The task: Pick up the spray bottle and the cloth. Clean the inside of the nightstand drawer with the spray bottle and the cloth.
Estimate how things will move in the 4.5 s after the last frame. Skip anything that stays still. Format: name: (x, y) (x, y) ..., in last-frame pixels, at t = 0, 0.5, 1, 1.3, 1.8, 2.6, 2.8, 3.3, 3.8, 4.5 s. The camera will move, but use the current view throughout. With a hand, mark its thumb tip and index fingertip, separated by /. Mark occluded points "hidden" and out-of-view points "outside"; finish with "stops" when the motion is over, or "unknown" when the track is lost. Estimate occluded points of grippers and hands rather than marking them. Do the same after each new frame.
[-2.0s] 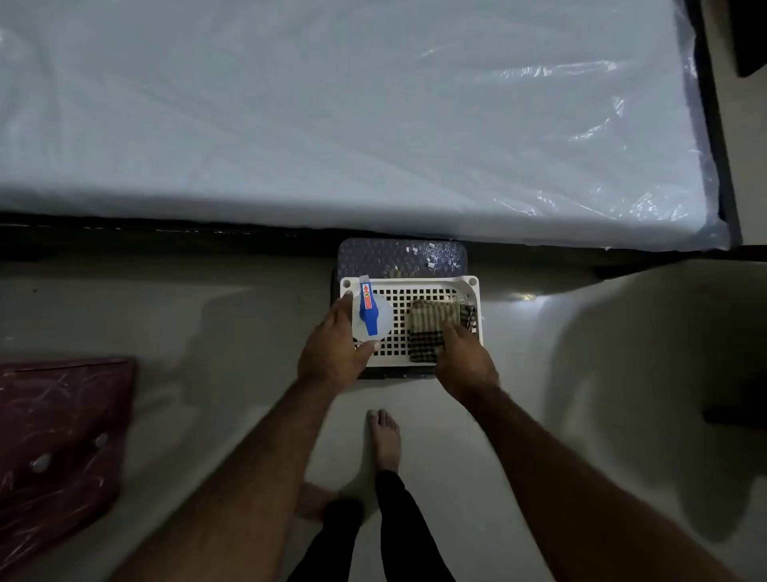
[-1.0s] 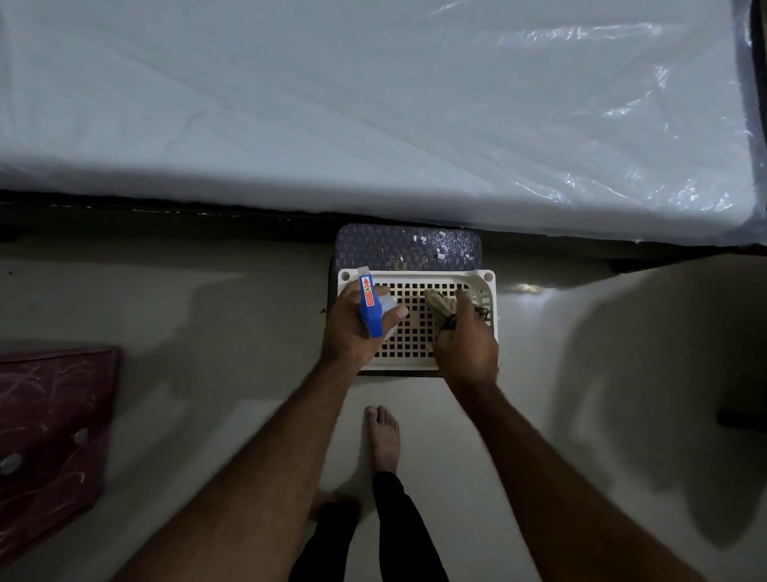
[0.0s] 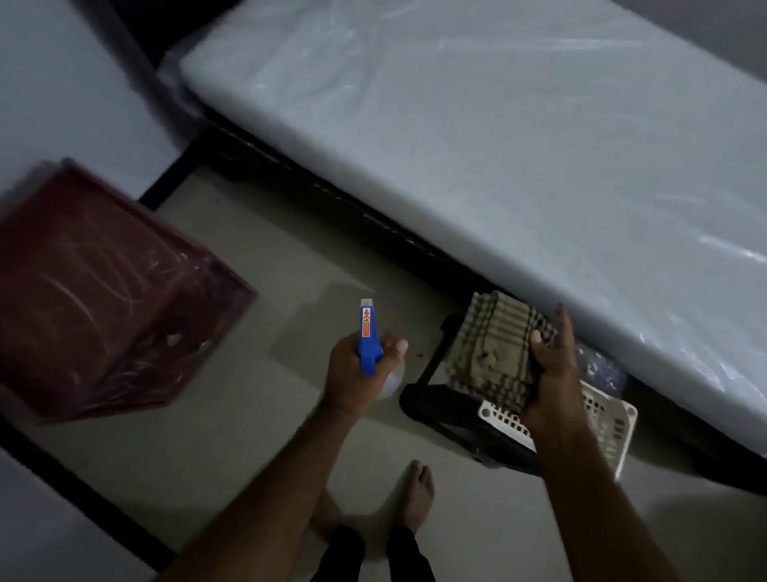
spray bottle with blue trigger head: (370, 355) (151, 389) (41, 423) (32, 427) (77, 439) (103, 418) (107, 411) (106, 411) (53, 453) (41, 460)
checkered cloth: (496, 349) (292, 335) (148, 329) (130, 342) (152, 363) (155, 361) (163, 352) (150, 345) (103, 368) (79, 387)
left hand: (400, 345)/(391, 350) (175, 363)/(165, 396) (45, 391)/(74, 411) (54, 399)/(44, 403) (86, 413)/(91, 427) (107, 397)/(116, 418) (113, 391)/(118, 408) (111, 391)/(115, 403) (65, 423)/(57, 432) (53, 431)/(49, 441)
right hand: (529, 337)/(552, 309) (277, 337)/(301, 292) (149, 318)/(137, 263) (120, 342)/(115, 280) (140, 357)/(136, 340) (138, 361)/(144, 351) (153, 355)/(150, 341) (144, 351)/(130, 327) (113, 387)/(88, 366) (92, 391)/(58, 385)

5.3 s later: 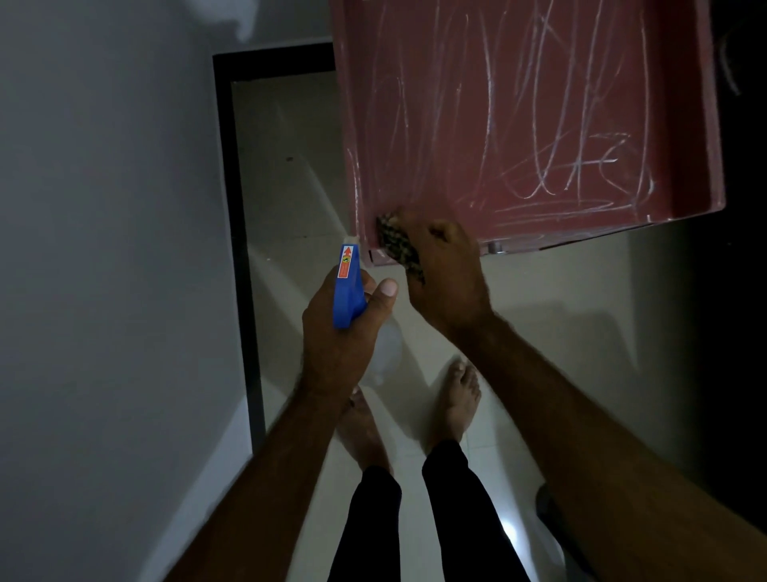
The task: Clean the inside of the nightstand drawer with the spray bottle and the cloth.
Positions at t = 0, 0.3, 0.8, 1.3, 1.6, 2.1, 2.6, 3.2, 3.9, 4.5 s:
spray bottle with blue trigger head: (349, 308) (362, 307) (393, 299) (419, 285) (429, 285) (441, 282) (468, 279) (481, 274) (492, 277) (527, 272)
checkered cloth: (405, 245) (419, 233) (480, 219) (486, 234) (511, 223) (520, 227) (566, 218) (559, 221) (586, 215) (619, 219)
left hand: (393, 283)/(373, 286) (401, 284)/(387, 285) (432, 280)/(418, 284) (459, 265)/(440, 276) (468, 267)/(449, 274) (476, 277)/(466, 268) (506, 275)/(495, 267) (513, 274)/(507, 268) (525, 277)/(522, 270) (558, 275)/(554, 268)
right hand: (420, 266)/(413, 209) (432, 261)/(422, 205) (486, 251)/(486, 195) (494, 261)/(487, 207) (512, 255)/(517, 197) (533, 250)/(529, 198) (578, 239)/(589, 186) (568, 249)/(576, 195) (568, 248)/(596, 192) (608, 244)/(637, 197)

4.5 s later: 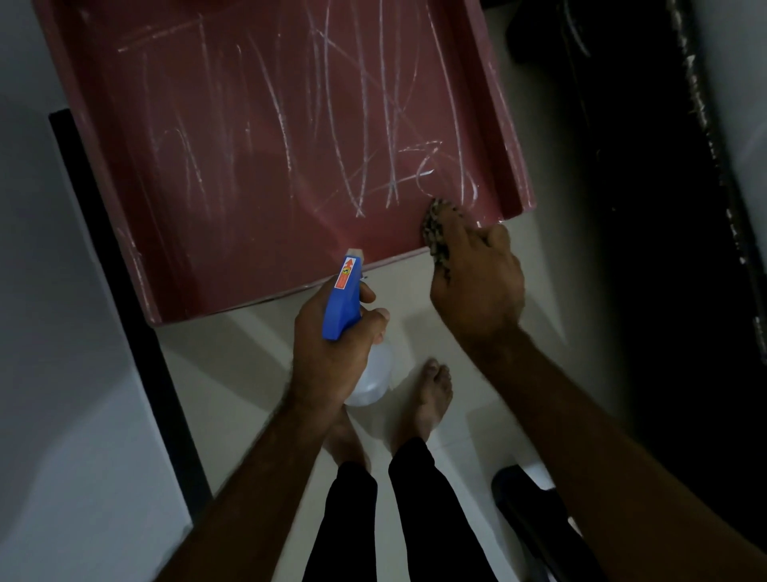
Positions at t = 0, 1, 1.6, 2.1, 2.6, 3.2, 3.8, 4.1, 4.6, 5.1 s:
spray bottle with blue trigger head: (340, 319) (348, 311) (338, 290) (343, 276) (328, 257) (320, 235) (323, 229) (323, 224) (325, 223) (347, 229)
checkered cloth: (443, 234) (467, 200) (457, 224) (453, 219) (426, 199) (455, 176) (441, 189) (452, 181) (460, 176) (465, 175)
left hand: (375, 314)/(369, 308) (388, 307)/(378, 306) (383, 273)/(367, 280) (387, 264)/(363, 280) (374, 240)/(353, 262) (366, 224)/(350, 236) (373, 210)/(351, 230) (376, 204)/(357, 222) (379, 204)/(360, 222) (396, 214)/(371, 242)
right hand: (443, 260)/(452, 210) (451, 218)/(476, 170) (443, 263)/(463, 206) (442, 246)/(464, 185) (415, 247)/(426, 181) (425, 200)/(465, 155) (424, 229)/(437, 163) (424, 217)/(433, 155) (435, 202)/(454, 144) (449, 212)/(466, 145)

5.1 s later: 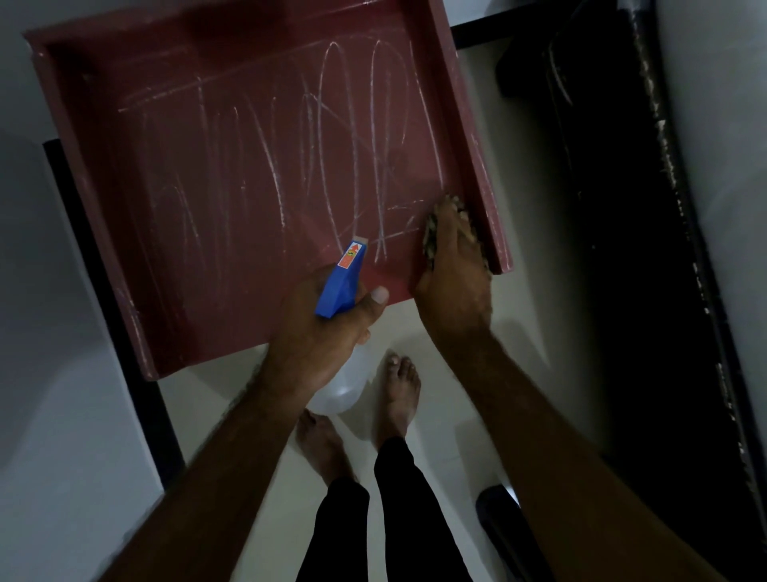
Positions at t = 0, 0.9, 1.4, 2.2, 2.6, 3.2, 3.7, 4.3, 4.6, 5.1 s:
spray bottle with blue trigger head: (337, 299) (343, 277) (333, 254) (311, 235) (319, 228) (324, 222) (321, 222) (323, 224) (330, 222) (347, 206)
checkered cloth: (449, 235) (455, 257) (438, 242) (430, 223) (440, 211) (443, 217) (427, 213) (414, 207) (412, 201) (427, 230)
left hand: (382, 288)/(359, 308) (383, 270)/(359, 292) (377, 246)/(351, 268) (356, 226)/(330, 254) (362, 222)/(336, 249) (370, 214)/(344, 242) (366, 213)/(340, 243) (365, 217)/(337, 242) (371, 218)/(340, 248) (389, 200)/(357, 227)
right hand: (435, 267)/(450, 209) (449, 295)/(448, 235) (417, 280)/(416, 220) (406, 251)/(436, 200) (414, 246)/(449, 188) (411, 254)/(455, 191) (421, 246)/(439, 193) (419, 240)/(418, 185) (421, 241)/(422, 183) (431, 264)/(433, 209)

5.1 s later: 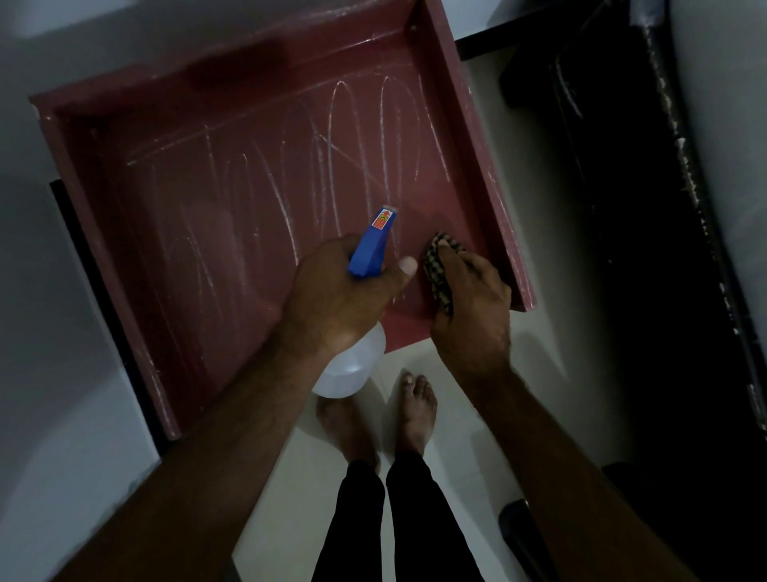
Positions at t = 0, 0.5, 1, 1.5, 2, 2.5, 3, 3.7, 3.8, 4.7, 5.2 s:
spray bottle with blue trigger head: (367, 260) (353, 249) (347, 254) (337, 252) (343, 244) (343, 240) (339, 223) (344, 202) (343, 200) (337, 180) (327, 176)
checkered cloth: (445, 268) (442, 234) (452, 216) (449, 218) (434, 228) (427, 217) (426, 217) (437, 200) (435, 177) (436, 172) (408, 170)
left hand: (411, 255)/(377, 279) (398, 246)/(364, 272) (390, 249)/(358, 277) (380, 248)/(348, 276) (389, 240)/(356, 269) (391, 230)/(360, 264) (388, 214)/(351, 247) (393, 189)/(362, 228) (391, 188)/(360, 227) (379, 169)/(352, 205) (369, 167)/(344, 200)
right hand: (450, 302)/(451, 248) (434, 260)/(450, 205) (436, 245)/(459, 190) (436, 257)/(456, 191) (420, 253)/(425, 201) (421, 240)/(414, 192) (426, 246)/(412, 192) (423, 225)/(436, 166) (422, 213)/(440, 148) (424, 209)/(439, 134) (411, 205)/(399, 144)

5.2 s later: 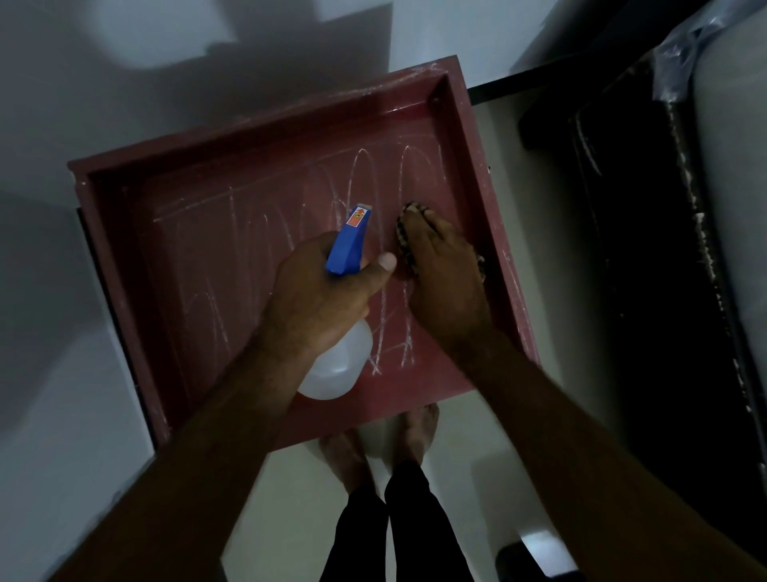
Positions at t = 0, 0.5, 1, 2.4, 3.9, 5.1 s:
spray bottle with blue trigger head: (344, 257) (349, 255) (344, 247) (323, 235) (313, 267) (325, 324)
checkered cloth: (423, 238) (430, 221) (443, 215) (423, 144) (403, 208) (434, 294)
left hand: (385, 252)/(359, 277) (390, 249)/(362, 273) (385, 239)/(358, 268) (367, 225)/(339, 251) (360, 259)/(331, 286) (371, 322)/(341, 346)
right hand: (424, 271)/(416, 213) (424, 259)/(426, 190) (420, 255)/(451, 187) (407, 180)/(433, 111) (412, 248)/(398, 180) (427, 328)/(433, 271)

